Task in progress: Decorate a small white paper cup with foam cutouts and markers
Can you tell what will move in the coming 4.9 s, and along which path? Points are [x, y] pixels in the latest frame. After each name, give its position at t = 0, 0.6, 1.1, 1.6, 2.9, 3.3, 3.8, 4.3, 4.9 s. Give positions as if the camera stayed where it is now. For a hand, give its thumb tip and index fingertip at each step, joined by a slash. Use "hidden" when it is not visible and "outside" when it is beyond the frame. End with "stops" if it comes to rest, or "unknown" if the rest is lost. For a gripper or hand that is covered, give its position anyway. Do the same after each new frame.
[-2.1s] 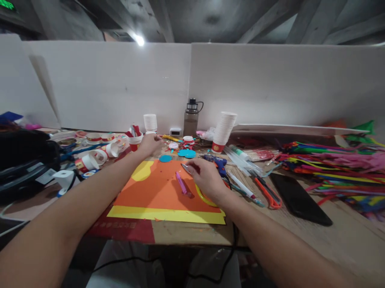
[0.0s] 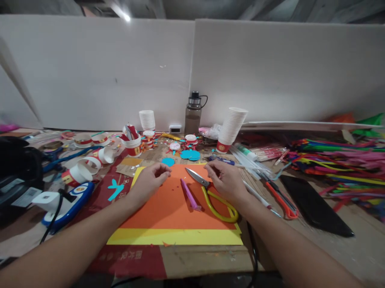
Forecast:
small decorated white and red cup piece: [174, 147] hidden hidden [185, 133] [190, 137] stops
left hand: [170, 173]/[170, 174] [176, 145]/[174, 147] [180, 150]/[175, 148] [187, 134]/[182, 136] [182, 130]/[181, 133] [155, 139]/[153, 148] [159, 165]/[159, 166] [163, 170]/[163, 171] [157, 158]/[153, 164]
right hand: [207, 166]/[205, 172] [202, 173]/[205, 181] [202, 173]/[204, 181] [199, 174]/[205, 184] [198, 175]/[202, 183] [206, 167]/[201, 169] [215, 162]/[209, 162] stops

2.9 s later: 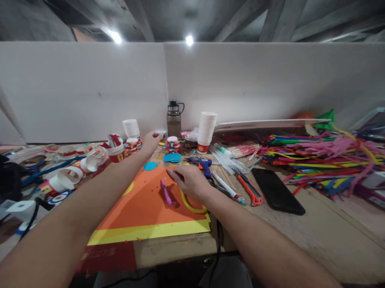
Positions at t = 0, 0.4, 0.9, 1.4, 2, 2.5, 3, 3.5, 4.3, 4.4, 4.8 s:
blue and orange foam disc: [150, 166] [150, 166] [150, 166] [150, 166] [150, 166] [150, 166] [151, 166] [142, 158] [143, 163] [142, 162] [140, 159]
left hand: [162, 135]/[162, 138] [133, 144]/[131, 153] [139, 169]/[140, 169] [142, 172]/[142, 173] [136, 161]/[133, 167] [131, 161]/[131, 163] [152, 171]/[150, 169] [136, 155]/[138, 160] [140, 165]/[138, 167] stops
right hand: [172, 173]/[177, 180] [179, 166]/[176, 168] [188, 160]/[185, 161] [188, 162]/[184, 163] [188, 160]/[185, 161] [191, 159]/[188, 158] [186, 163]/[182, 163] [184, 165]/[180, 167] [189, 160]/[185, 161] [190, 158]/[186, 159] [186, 164]/[182, 165]

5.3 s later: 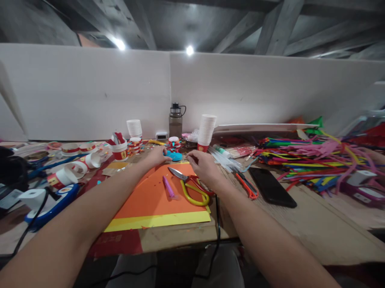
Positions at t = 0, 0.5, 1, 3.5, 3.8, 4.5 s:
right hand: [189, 158]/[185, 159] [189, 159]/[186, 160] [191, 156]/[187, 158] [195, 154]/[192, 155] unknown

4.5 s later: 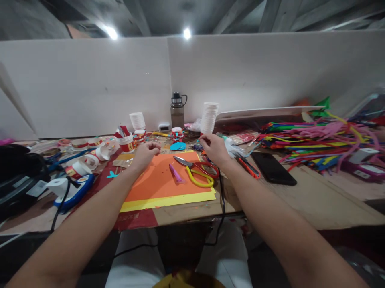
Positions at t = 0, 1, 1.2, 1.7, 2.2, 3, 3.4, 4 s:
pink marker: [176, 173] [176, 173] [176, 173] [176, 173] [165, 177] [178, 155] [178, 155] [178, 161]
left hand: [159, 150]/[160, 149] [164, 150]/[163, 152] [164, 150]/[162, 151] [174, 158]/[167, 165] [174, 168]/[166, 177] [179, 158]/[179, 156] [179, 158]/[180, 156] [184, 161]/[183, 163]
right hand: [201, 141]/[198, 141] [197, 145]/[195, 145] [196, 145]/[194, 146] [185, 160]/[186, 162] [179, 184]/[180, 184] [186, 150]/[186, 150] [187, 150]/[187, 150] [190, 147]/[190, 143]

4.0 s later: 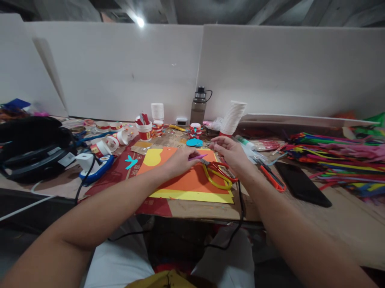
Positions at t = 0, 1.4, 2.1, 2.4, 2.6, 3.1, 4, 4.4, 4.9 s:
left hand: [203, 158]/[201, 160] [199, 155]/[200, 155] [199, 153]/[200, 151] [199, 152]/[200, 153] [201, 154]/[201, 155] [204, 159]/[203, 161] [204, 159]/[203, 158] stops
right hand: [213, 145]/[212, 141] [210, 145]/[214, 144] [209, 146]/[209, 142] [214, 141]/[213, 144] [213, 143]/[218, 144] [211, 145]/[217, 145] [210, 146]/[214, 147] [205, 148]/[210, 149] [205, 150]/[210, 150]

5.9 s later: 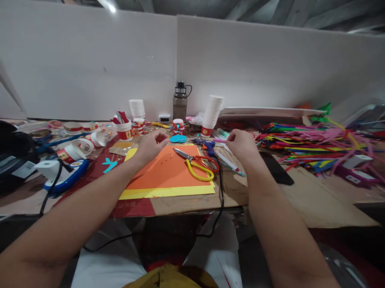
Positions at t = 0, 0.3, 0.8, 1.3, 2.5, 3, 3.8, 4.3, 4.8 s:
pink marker: [214, 151] [228, 152] [230, 157] stops
red and white paper cup: hidden hidden [215, 102] [215, 102] [216, 101] [215, 100] [171, 114] [180, 125] [179, 128]
left hand: [169, 139]/[167, 139] [155, 130]/[155, 132] [146, 120]/[144, 127] [162, 136]/[158, 143] [169, 141]/[166, 147] [169, 141]/[167, 147] [168, 134]/[163, 141] [163, 137]/[160, 138] [163, 126]/[167, 133]
right hand: [231, 142]/[229, 142] [233, 153]/[236, 155] [224, 144]/[226, 145] [210, 144]/[209, 146] [222, 99]/[219, 101] [220, 97]/[218, 98] [183, 105]/[178, 108] [193, 123]/[189, 122] [192, 126]/[187, 126]

